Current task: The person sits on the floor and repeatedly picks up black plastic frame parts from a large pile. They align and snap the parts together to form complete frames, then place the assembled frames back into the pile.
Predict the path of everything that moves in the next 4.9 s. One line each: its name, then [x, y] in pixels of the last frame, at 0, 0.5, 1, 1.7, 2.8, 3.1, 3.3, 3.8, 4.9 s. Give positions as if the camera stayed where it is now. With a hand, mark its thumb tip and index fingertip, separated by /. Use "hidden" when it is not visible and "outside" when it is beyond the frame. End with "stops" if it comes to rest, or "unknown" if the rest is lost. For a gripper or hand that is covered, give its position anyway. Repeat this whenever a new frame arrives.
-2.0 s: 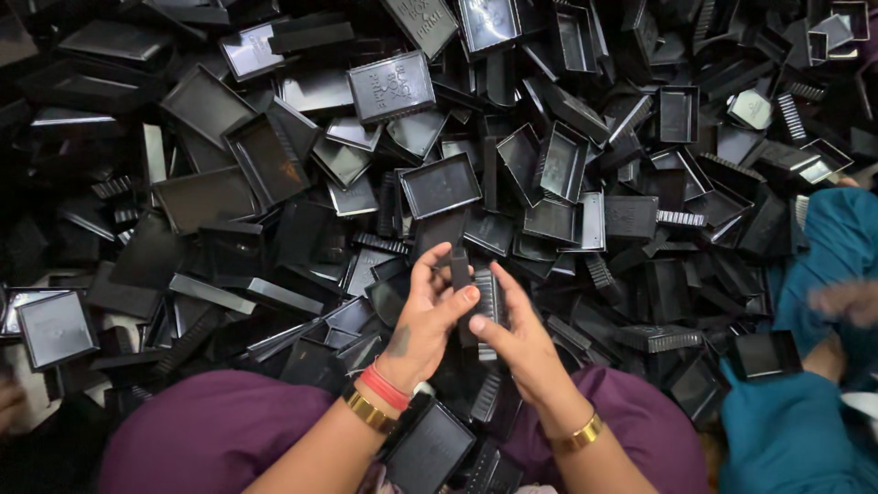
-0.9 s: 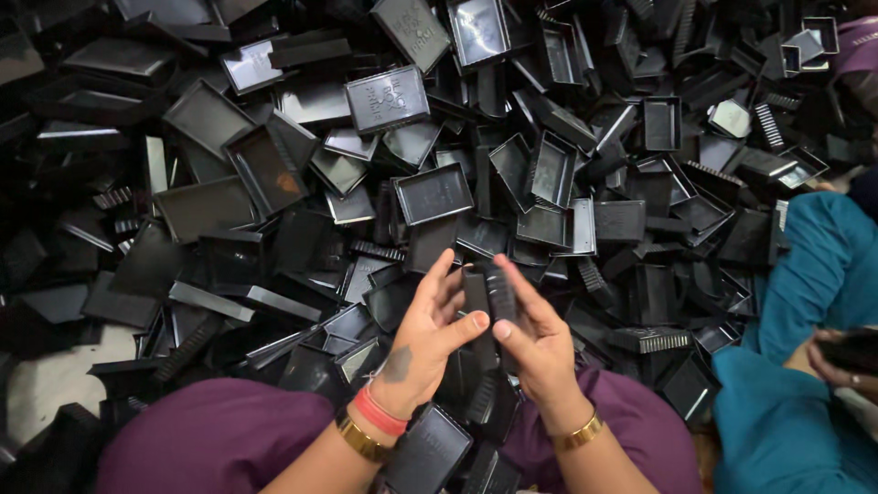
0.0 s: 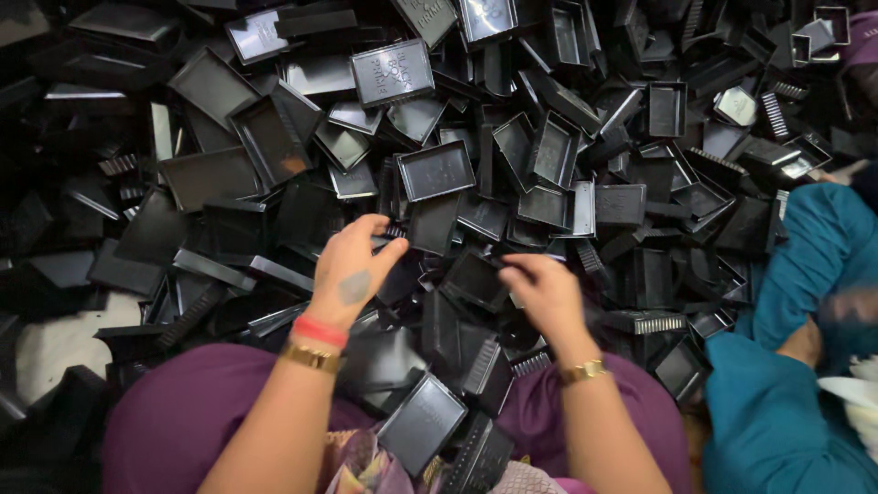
black plastic tray: [475, 281] [550, 257] [519, 270] [489, 272] hidden hidden hidden hidden hidden
black plastic lid: hidden [390, 193] [504, 280] [479, 268] hidden hidden hidden hidden hidden
shallow black plastic lid: [436, 170] [436, 170] [436, 170] [436, 170] [407, 219] [396, 224] [407, 216] [408, 221] hidden
black plastic case: hidden hidden hidden hidden hidden [590, 222] [547, 230] [479, 260] [437, 385]
left hand: [408, 239]/[387, 216] [422, 240]/[397, 219] [519, 324]/[501, 271] [481, 271]/[467, 243] [387, 203]/[387, 194] [417, 251]/[389, 210] [410, 246]/[389, 211] [466, 273]/[457, 207] [434, 239]/[447, 228]
right hand: [503, 275]/[512, 252] [539, 292]/[539, 242] [511, 289]/[543, 238] [500, 297]/[505, 250] [528, 271]/[536, 263] [558, 248]/[579, 217] [515, 250]/[547, 216] [498, 283]/[495, 248] [567, 257]/[546, 249]

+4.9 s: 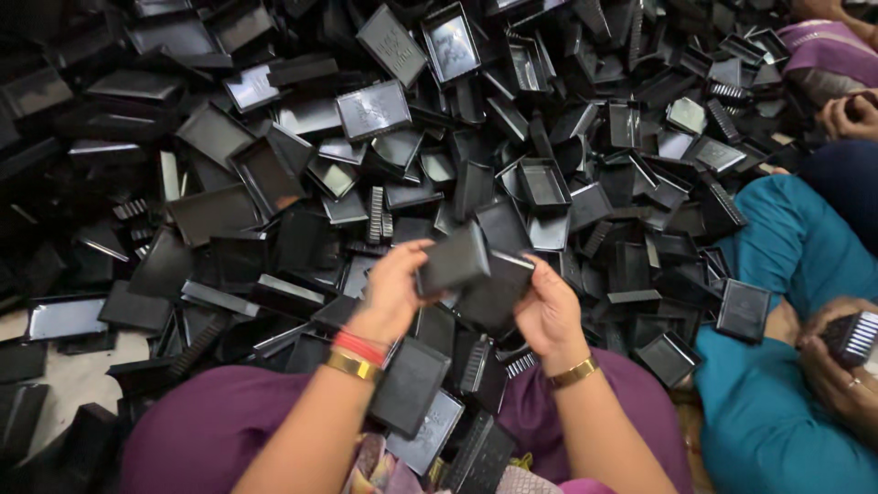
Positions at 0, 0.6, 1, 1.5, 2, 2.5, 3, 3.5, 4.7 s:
black plastic lid: [453, 261] [468, 250] [460, 251] [447, 236] [443, 252] [434, 288] [437, 272] [437, 259] [450, 247]
black ribbed plastic tray: [497, 291] [490, 274] [497, 287] [496, 276] [465, 278] [441, 304] [461, 285] [463, 289] [466, 293]
left hand: [416, 258]/[427, 247] [490, 305]/[454, 258] [480, 306]/[489, 276] [460, 287]/[464, 260] [456, 276]/[436, 243] [415, 245]/[422, 279] [399, 243]/[424, 246] [468, 314]/[469, 268] [471, 309]/[456, 259]
right hand: [540, 264]/[520, 258] [515, 272]/[500, 263] [507, 277]/[512, 257] [498, 280]/[496, 254] [465, 318]/[468, 273] [441, 336]/[439, 292] [477, 297]/[488, 264] [461, 334]/[475, 273] [480, 320]/[479, 266]

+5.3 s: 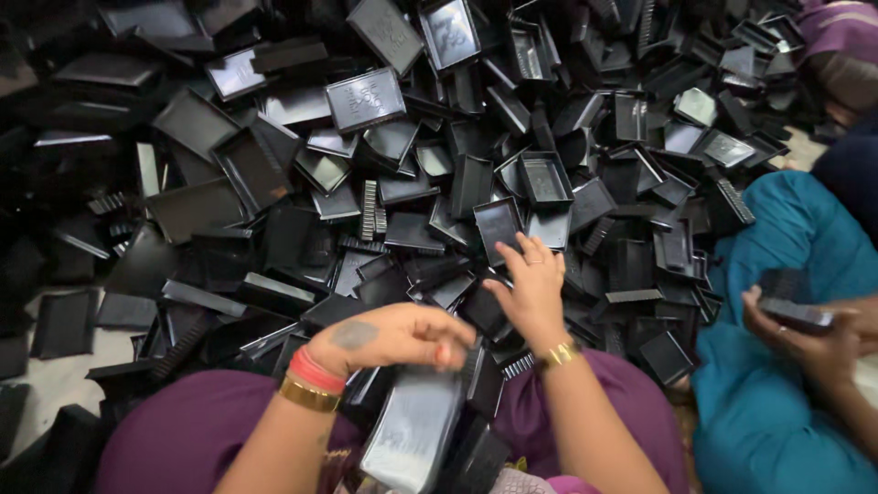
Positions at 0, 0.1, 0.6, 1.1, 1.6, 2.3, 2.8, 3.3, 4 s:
black plastic tray: [499, 228] [497, 228] [422, 267] [433, 260] [444, 275] [463, 451] hidden hidden hidden
glossy black plastic lid: [550, 226] [550, 226] [545, 230] [448, 277] [453, 273] hidden hidden hidden hidden
black plastic lid: hidden hidden hidden hidden hidden [513, 224] [408, 254] [457, 263] [444, 277]
black plastic tray: hidden hidden hidden hidden hidden hidden hidden [485, 263] [454, 281]
left hand: [451, 333]/[464, 317] [437, 286]/[441, 253] [397, 246]/[429, 252] [445, 285]/[423, 236] [453, 310]/[438, 242] [468, 365]/[485, 318] [383, 223]/[411, 224] [443, 249]/[447, 226] [430, 292]/[421, 236]
right hand: [491, 278]/[498, 252] [497, 267]/[497, 256] [544, 243]/[562, 240] [460, 327]/[457, 276] [468, 305]/[456, 270] [500, 253]/[512, 244] [470, 221]/[482, 206] [510, 275]/[516, 236] [467, 308]/[460, 272]

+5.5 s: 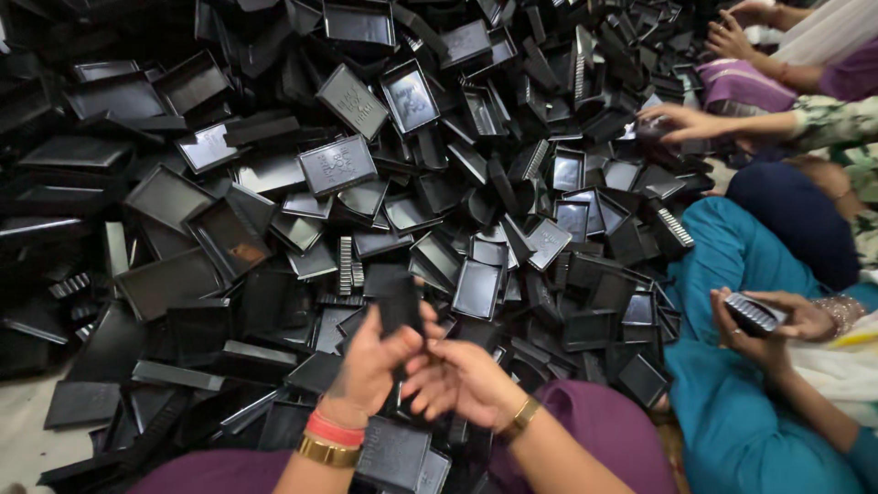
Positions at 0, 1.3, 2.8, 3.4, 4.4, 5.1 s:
black plastic lid: [399, 307] [419, 324] [408, 318] [424, 490] stops
black ribbed plastic tray: hidden [443, 326] [415, 316] hidden hidden hidden
black plastic lid: hidden hidden hidden [439, 274] [363, 306] [430, 318]
black ribbed plastic tray: hidden hidden hidden hidden [536, 297] [442, 318]
left hand: [400, 328]/[409, 286] [421, 323]/[433, 304] [399, 320]/[388, 302] [425, 320]/[419, 283] [355, 292]/[364, 291] [431, 314]/[420, 284]
right hand: [442, 334]/[433, 349] [433, 345]/[449, 293] [429, 354]/[430, 307] [456, 295]/[462, 286] [517, 297]/[545, 284] [456, 360]/[455, 317]

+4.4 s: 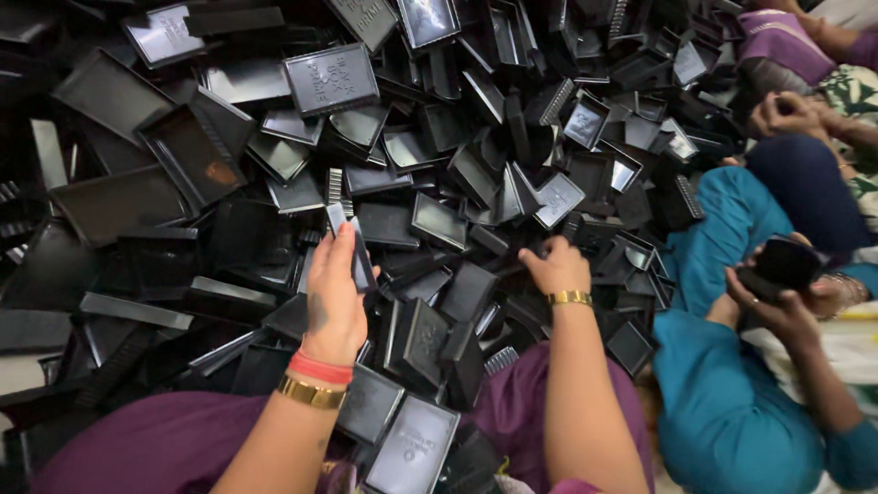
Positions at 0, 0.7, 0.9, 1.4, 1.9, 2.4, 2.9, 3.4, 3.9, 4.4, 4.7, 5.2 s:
black plastic lid: [351, 247] [425, 266] [426, 260] [391, 279] hidden hidden hidden hidden hidden hidden hidden hidden
black ribbed plastic tray: [532, 252] [438, 269] [455, 255] [399, 276] hidden hidden hidden hidden hidden hidden hidden hidden
black plastic lid: hidden hidden hidden hidden [528, 241] [386, 277] [366, 263] [410, 278] [429, 290] [452, 426] [452, 426] hidden
black plastic tray: hidden hidden hidden hidden hidden hidden [473, 178] [432, 279] [431, 291] hidden hidden hidden
shallow black plastic lid: hidden hidden hidden hidden hidden hidden hidden [482, 195] [482, 195] [482, 195] [477, 211] [394, 283]
left hand: [344, 230]/[353, 230] [427, 264]/[416, 229] [419, 268]/[410, 232] [380, 279]/[371, 254] [399, 337]/[415, 311] [348, 236]/[378, 227] [329, 224]/[368, 227] [390, 254]/[398, 229] [418, 292]/[406, 251] [453, 325]/[462, 308] [344, 240]/[350, 233] [370, 256]/[392, 238]
right hand: [514, 251]/[544, 239] [450, 314]/[453, 269] [478, 283]/[474, 246] [409, 322]/[419, 266] [509, 251]/[524, 239] [468, 260]/[452, 256] [466, 197]/[479, 187] [433, 307]/[444, 255] [432, 323]/[432, 270] [468, 232]/[482, 215] [480, 240]/[490, 226] [435, 327]/[412, 327]

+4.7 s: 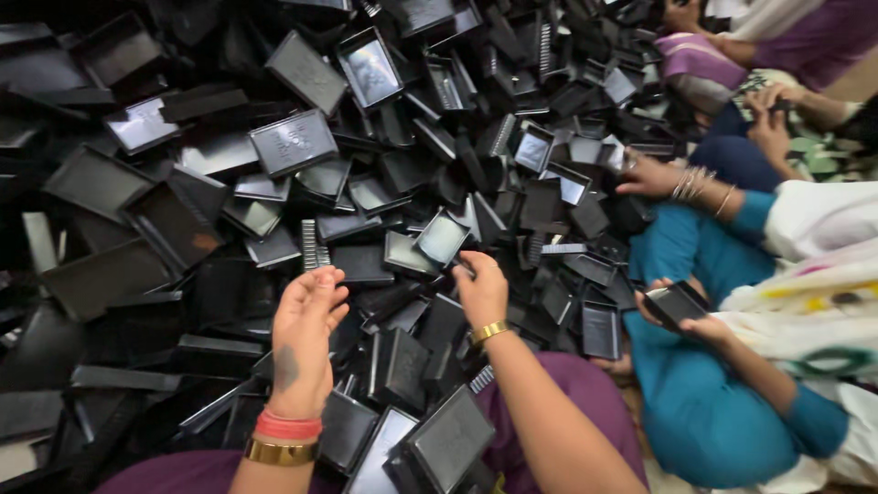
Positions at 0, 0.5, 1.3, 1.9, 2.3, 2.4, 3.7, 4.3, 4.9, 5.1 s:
shallow black plastic lid: [443, 239] [367, 311] [353, 312] [358, 320] [369, 332] [391, 321] [379, 313] hidden hidden hidden
black plastic tray: hidden hidden [547, 212] [422, 293] [361, 336] [382, 332] [387, 326] hidden hidden hidden
black plastic lid: hidden hidden hidden hidden hidden hidden hidden [327, 309] [370, 319] [379, 312]
black ribbed plastic tray: hidden hidden hidden hidden hidden hidden [432, 279] [418, 276] [396, 307] [421, 286]
left hand: [324, 283]/[329, 276] [350, 294]/[370, 275] [335, 281]/[348, 262] [287, 281]/[332, 270] [312, 305]/[351, 293] [330, 303]/[369, 290] [367, 293]/[354, 300] [327, 319]/[316, 307] [369, 315]/[365, 292] [378, 324]/[367, 290]
right hand: [457, 268]/[464, 253] [419, 353]/[397, 355] [535, 232]/[545, 216] [451, 289]/[452, 261] [385, 421]/[366, 318] [401, 411]/[376, 323] [427, 332]/[418, 318] [425, 295]/[438, 251] [395, 327]/[401, 280] [424, 301]/[417, 275]

